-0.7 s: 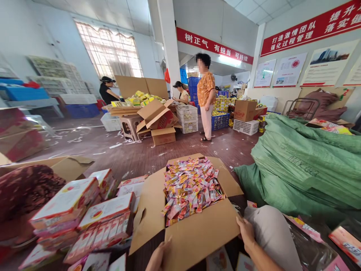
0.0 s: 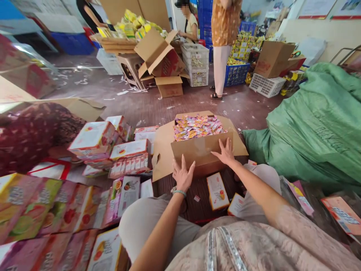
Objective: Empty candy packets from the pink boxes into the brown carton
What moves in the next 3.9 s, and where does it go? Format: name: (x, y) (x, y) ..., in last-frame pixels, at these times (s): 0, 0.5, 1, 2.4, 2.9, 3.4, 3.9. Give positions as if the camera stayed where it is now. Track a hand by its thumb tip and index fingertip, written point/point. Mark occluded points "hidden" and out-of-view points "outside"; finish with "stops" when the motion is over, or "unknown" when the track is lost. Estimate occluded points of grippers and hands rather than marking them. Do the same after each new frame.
left hand: (193, 162)/(181, 156) (192, 156)/(187, 148) (191, 159)/(185, 151) (191, 161)/(186, 153) (191, 160)/(186, 152) (198, 138)/(194, 131) (198, 138)/(194, 132)
right hand: (212, 151)/(220, 140) (211, 147)/(214, 140) (219, 125)/(224, 123) unknown

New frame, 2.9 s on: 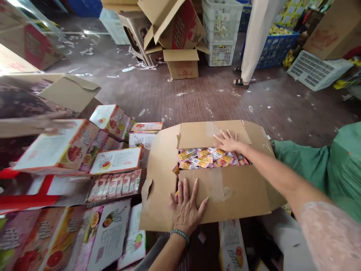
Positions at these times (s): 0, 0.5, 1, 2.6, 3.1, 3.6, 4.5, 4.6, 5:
brown cardboard carton: (212, 167) (210, 168) (209, 166) (199, 168) (215, 170) (214, 165) (213, 166) (213, 165) (216, 170)
left hand: (202, 197)/(196, 181) (216, 160)/(211, 146) (217, 159)/(211, 147) unknown
right hand: (214, 142)/(217, 135) (212, 146)/(213, 136) (280, 159)/(276, 167) (231, 186)/(230, 169) (229, 187)/(228, 169) (234, 177)/(240, 165) (235, 180)/(242, 170) stops

